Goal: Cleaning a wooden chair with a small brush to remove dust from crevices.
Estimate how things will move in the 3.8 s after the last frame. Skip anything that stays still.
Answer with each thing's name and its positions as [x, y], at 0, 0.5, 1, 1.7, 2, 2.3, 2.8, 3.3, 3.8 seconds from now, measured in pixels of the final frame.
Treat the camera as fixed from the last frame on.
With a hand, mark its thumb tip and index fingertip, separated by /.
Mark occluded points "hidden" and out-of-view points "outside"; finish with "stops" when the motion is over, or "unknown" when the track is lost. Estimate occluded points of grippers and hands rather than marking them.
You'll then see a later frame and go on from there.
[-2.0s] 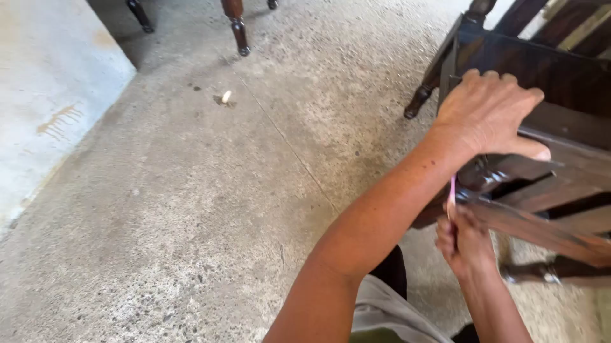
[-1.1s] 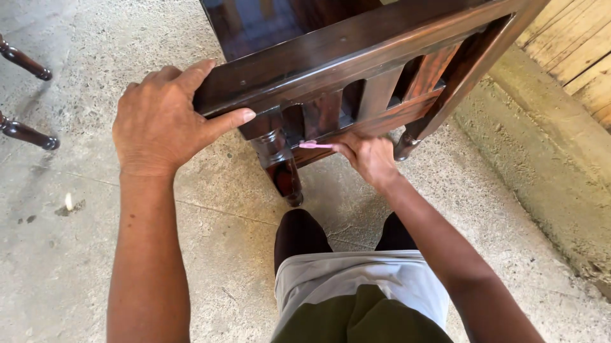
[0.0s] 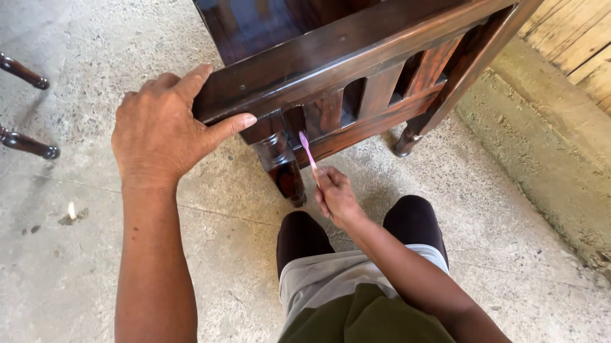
pink toothbrush: [311, 159] [356, 173] [351, 138] [360, 132] [366, 132] [359, 163] [457, 29] [447, 76] [453, 97]
left hand: [253, 128]/[204, 71] [251, 130]/[208, 74] [244, 139]/[196, 88] [248, 134]/[197, 83] [263, 130]/[211, 79] [262, 137]/[210, 82] [252, 142]/[206, 89] [250, 146]/[200, 94] [253, 147]/[202, 91]
right hand: [319, 170]/[317, 179] [362, 188]/[359, 189] [362, 145]/[359, 155] [368, 146]/[377, 155] [373, 142]/[383, 151] [369, 177]/[366, 179] [459, 31]/[476, 35] [447, 87]/[436, 111] [466, 99]/[463, 118]

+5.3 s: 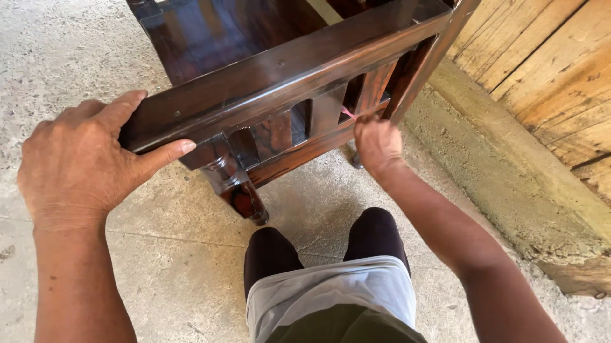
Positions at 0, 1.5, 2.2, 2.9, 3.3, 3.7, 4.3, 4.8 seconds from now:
pink toothbrush: [351, 115] [362, 123] [357, 126] [442, 17] [458, 6] [480, 14] [468, 25] [254, 104]
left hand: [183, 161]/[131, 103] [186, 162]/[129, 108] [192, 162]/[137, 106] [181, 170]/[130, 116] [185, 165]/[134, 110] [183, 167]/[129, 111] [184, 187]/[136, 135] [117, 121]/[104, 104]
right hand: [375, 131]/[381, 129] [378, 137]/[383, 140] [364, 133]/[367, 139] [458, 26]/[476, 21] [474, 11]/[503, 2] [480, 14]/[527, 9] [486, 35]/[509, 47] [292, 122]/[274, 111]

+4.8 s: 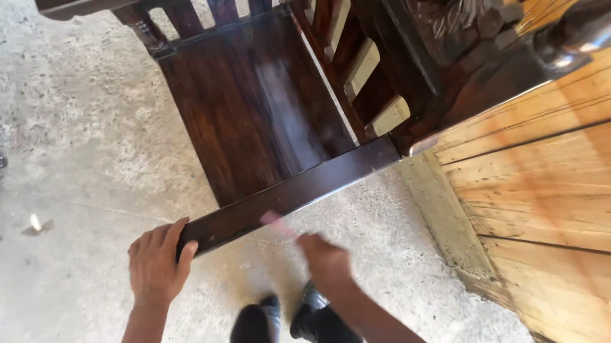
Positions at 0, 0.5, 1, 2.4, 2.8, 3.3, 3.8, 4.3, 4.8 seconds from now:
pink toothbrush: [286, 230] [420, 178] [366, 174] [459, 105] [459, 86] [416, 100] [421, 42] [440, 45] outside
left hand: [199, 245]/[184, 221] [130, 226]/[156, 223] [62, 166]/[75, 160] outside outside outside outside outside outside
right hand: [310, 248]/[300, 242] [427, 200]/[428, 209] [367, 188]/[376, 201] [440, 108]/[428, 110] [451, 84]/[445, 88] [404, 100]/[399, 99] [417, 47]/[404, 47] [423, 47]/[417, 59] outside

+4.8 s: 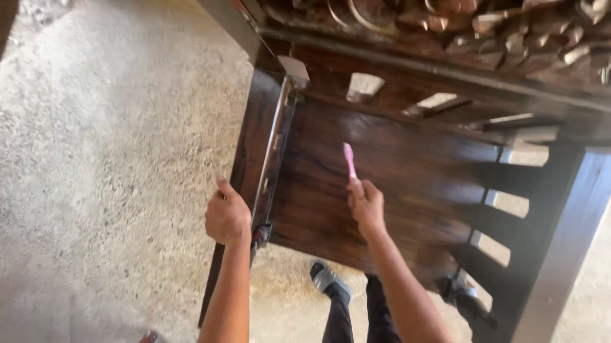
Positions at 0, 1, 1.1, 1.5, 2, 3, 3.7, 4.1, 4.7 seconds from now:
pink toothbrush: [351, 169] [340, 145] [351, 128] [360, 125] [333, 169] [293, 105] [292, 120] [310, 105] [301, 110]
left hand: [219, 180]/[227, 195] [217, 177]/[228, 192] [217, 178]/[227, 193] [218, 178]/[228, 194] [213, 183]/[219, 192] [204, 179]/[214, 189] stops
right hand: [354, 180]/[350, 191] [339, 154]/[334, 169] [350, 137]/[343, 151] [360, 133]/[352, 148] [333, 173]/[332, 188] [295, 105]/[304, 108] [295, 125]/[299, 140] [316, 110]/[328, 113] [306, 111]/[299, 126]

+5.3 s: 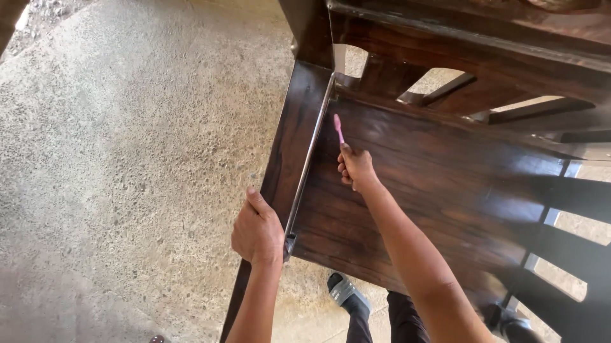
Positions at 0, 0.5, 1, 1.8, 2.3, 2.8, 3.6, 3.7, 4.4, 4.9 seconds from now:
pink toothbrush: [341, 137] [351, 106] [334, 131] [315, 157] [316, 141] [319, 120] [309, 171] [308, 165] [299, 243] [321, 201]
right hand: [343, 144]/[341, 159] [354, 113]/[364, 120] [336, 124]/[337, 139] [315, 165]/[313, 181] [316, 143]/[313, 162] [319, 129]/[312, 148] [310, 178]/[306, 196] [309, 173]/[304, 191] [301, 248]/[303, 264] [331, 205]/[338, 215]

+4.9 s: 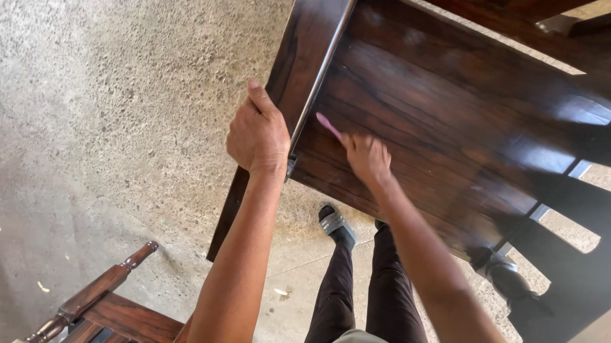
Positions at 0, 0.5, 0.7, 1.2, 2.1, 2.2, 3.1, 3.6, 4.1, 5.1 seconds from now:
pink toothbrush: [334, 131] [334, 139] [313, 153] [322, 163] [289, 187] [288, 193] [317, 161] [300, 156] [308, 158] [320, 125]
left hand: [255, 82]/[266, 104] [255, 83]/[266, 111] [252, 82]/[264, 103] [252, 84]/[267, 112] [260, 79]/[266, 105] [261, 79]/[267, 107] [267, 82]/[245, 67] [271, 76]/[262, 85] [273, 76]/[264, 84] [276, 75]/[267, 82]
right hand: [345, 136]/[350, 149] [338, 136]/[355, 140] [318, 159]/[332, 167] [327, 168]/[343, 170] [289, 194]/[283, 207] [290, 204]/[286, 217] [322, 165]/[335, 174] [305, 160]/[322, 161] [313, 161]/[327, 173] [325, 124]/[343, 123]

